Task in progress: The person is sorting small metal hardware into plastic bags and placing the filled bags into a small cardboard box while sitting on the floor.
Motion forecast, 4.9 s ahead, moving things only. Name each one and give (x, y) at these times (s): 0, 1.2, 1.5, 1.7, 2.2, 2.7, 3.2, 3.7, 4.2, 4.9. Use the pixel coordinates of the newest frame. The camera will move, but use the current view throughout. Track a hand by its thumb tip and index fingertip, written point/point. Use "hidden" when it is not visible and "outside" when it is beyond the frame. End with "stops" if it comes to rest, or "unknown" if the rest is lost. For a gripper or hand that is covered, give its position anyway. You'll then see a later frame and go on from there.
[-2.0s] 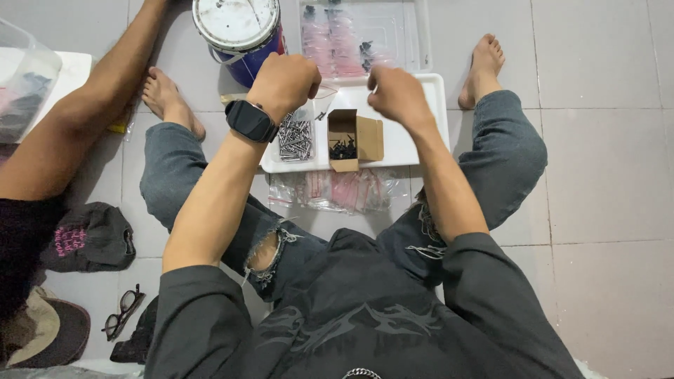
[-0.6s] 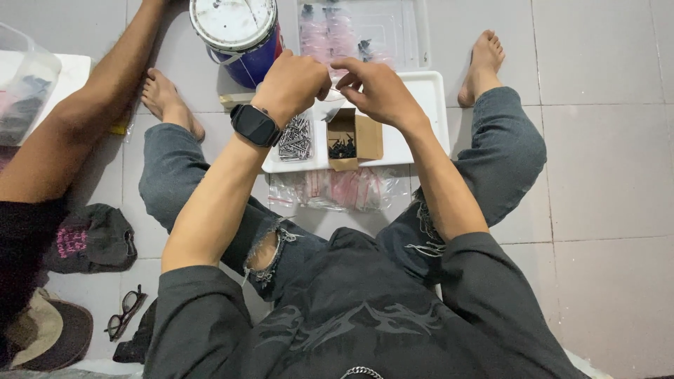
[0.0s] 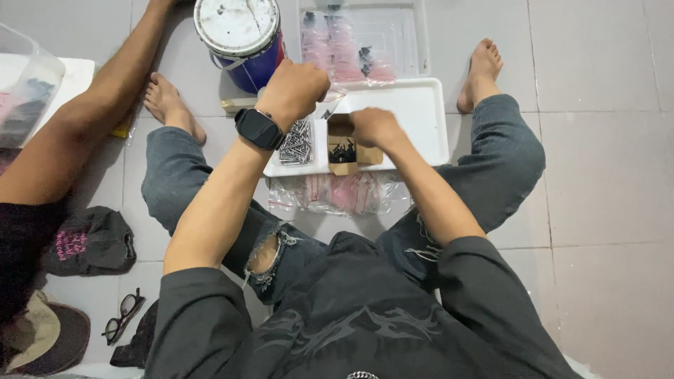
small clear zip bag: (330, 103) (327, 111) (328, 112) (328, 111) (328, 105) (330, 106) (332, 105) (330, 109) (328, 106) (317, 112)
left hand: (309, 93)/(315, 98) (312, 102)/(317, 113) (309, 102)/(315, 113) (308, 102)/(315, 111) (306, 102)/(313, 109) (304, 100)/(313, 103) (310, 97)/(314, 106) (312, 100)/(315, 109) (304, 97)/(311, 101) (296, 97)/(301, 95)
right hand: (367, 134)/(364, 132) (347, 150)/(348, 155) (347, 153)/(349, 154) (346, 153)/(349, 152) (348, 145)/(347, 148) (370, 113)/(362, 111) (356, 81)/(349, 81) (341, 100)/(329, 72) (361, 116)/(358, 101) (306, 136)/(304, 129)

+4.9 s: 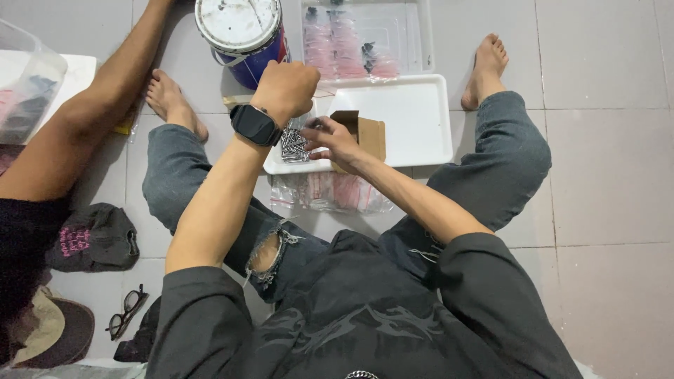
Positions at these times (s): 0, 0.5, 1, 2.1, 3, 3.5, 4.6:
small clear zip bag: (317, 109) (321, 110) (321, 106) (321, 104) (342, 98) stops
pinch of black screws: hidden hidden hidden hidden (365, 71) (347, 83) hidden
left hand: (295, 94)/(300, 93) (298, 99)/(300, 98) (297, 99)/(299, 97) (299, 102)/(307, 104) (315, 94)/(324, 96) (325, 91)/(328, 96) (322, 88)/(336, 78)
right hand: (306, 134)/(304, 126) (309, 138)/(308, 137) (348, 161)/(351, 157) (354, 142)/(354, 142) (374, 80)/(368, 75) (351, 90)/(349, 82) (354, 102)/(352, 99)

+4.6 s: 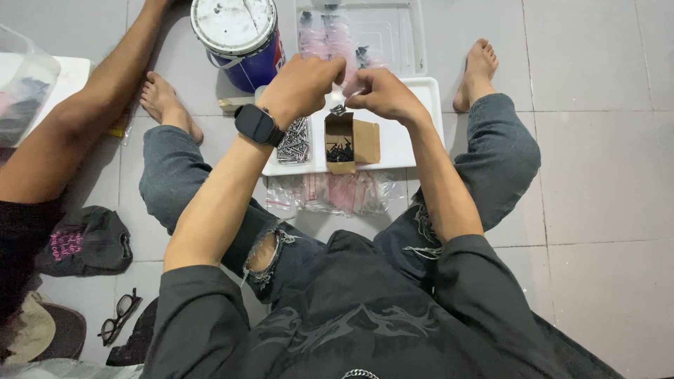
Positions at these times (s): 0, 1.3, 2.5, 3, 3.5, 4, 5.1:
small clear zip bag: (338, 97) (344, 68) (342, 87) (348, 88) (351, 89) (351, 84) (402, 64)
left hand: (318, 89)/(333, 79) (321, 70)/(345, 21) (326, 74)/(360, 36) (326, 80)/(350, 30) (341, 104)/(345, 99) (340, 109)/(342, 105) (336, 167)/(341, 142)
right hand: (350, 103)/(348, 99) (344, 77)/(338, 75) (356, 93)/(346, 77) (351, 85)/(347, 76) (345, 77)/(349, 76) (355, 89)/(352, 45) (412, 58)/(408, 54)

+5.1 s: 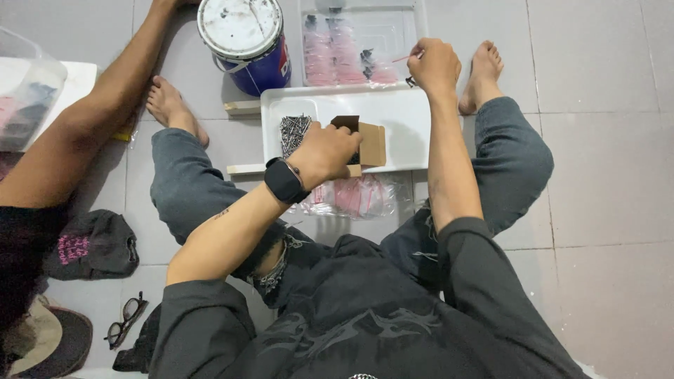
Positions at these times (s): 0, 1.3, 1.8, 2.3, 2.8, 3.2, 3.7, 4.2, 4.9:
small clear zip bag: (409, 69) (386, 77) stops
small clear zip bag: hidden hidden hidden hidden hidden (378, 195) (369, 149) (350, 148) (349, 146)
left hand: (343, 173)/(347, 148) (338, 168)/(342, 134) (332, 166)/(335, 136) (332, 164)/(334, 136) (332, 165)/(333, 138) (331, 161)/(334, 129) (331, 158)/(336, 121) (343, 136)/(352, 127) (336, 139)/(340, 129)
right hand: (419, 61)/(414, 58) (386, 165)/(390, 176) (378, 197)/(382, 195) (379, 196)/(377, 195) (382, 193)/(380, 192) (382, 203)/(383, 198) (492, 40)/(480, 56) (358, 146)/(365, 147) (350, 145)/(354, 145)

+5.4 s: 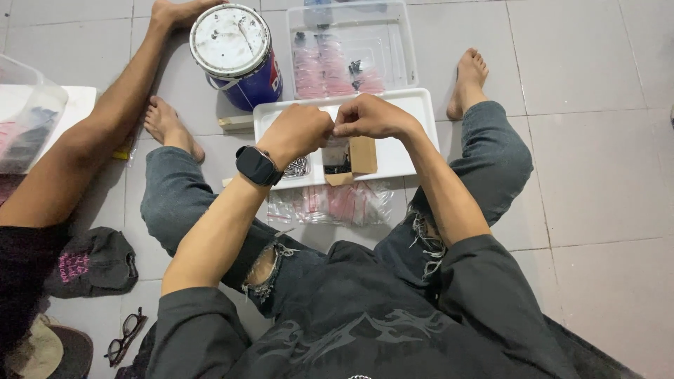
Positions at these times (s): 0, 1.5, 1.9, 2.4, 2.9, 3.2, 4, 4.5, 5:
small clear zip bag: (335, 151) (328, 138) (330, 140) (333, 141) (337, 153) (337, 152) (341, 152) (333, 152) (305, 124)
left hand: (320, 145)/(319, 140) (311, 129)/(313, 128) (318, 133)/(319, 131) (322, 133)/(320, 132) (332, 148)/(338, 148) (334, 145)/(338, 144) (324, 134)/(324, 142) (316, 140)/(313, 141) (295, 120)/(295, 115)
right hand: (334, 135)/(342, 135) (343, 136)/(333, 129) (347, 135)/(337, 134) (349, 134)/(338, 132) (350, 131)/(339, 133) (352, 129)/(339, 132) (347, 129)/(343, 132) (344, 126)/(337, 129) (352, 137)/(343, 134)

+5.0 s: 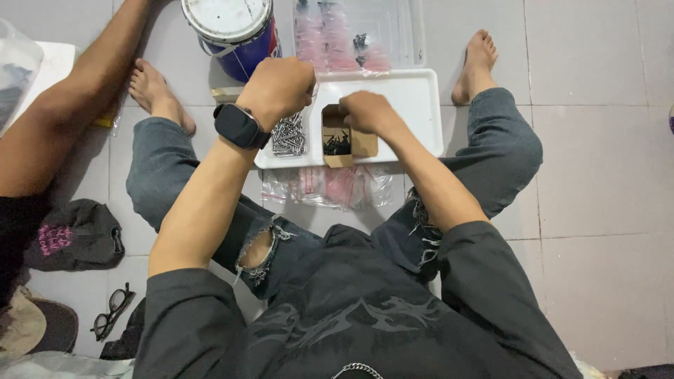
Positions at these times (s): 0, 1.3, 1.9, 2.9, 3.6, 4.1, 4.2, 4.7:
small clear zip bag: (310, 103) (314, 104) (317, 107) (326, 102) (327, 110) stops
pinch of black screws: hidden hidden hidden (343, 81) (335, 94) hidden hidden hidden
left hand: (299, 98)/(299, 93) (301, 102)/(305, 103) (298, 101)/(306, 105) (311, 97)/(313, 101) (310, 100)/(313, 93) (310, 100)/(313, 96) (308, 100)/(312, 97) (306, 100)/(311, 103)
right hand: (356, 120)/(347, 116) (345, 139)/(339, 135) (342, 137)/(341, 137) (353, 87)/(346, 82) (341, 92)/(335, 91) (336, 95)/(331, 92) (339, 94)/(333, 93) (345, 101)/(336, 97)

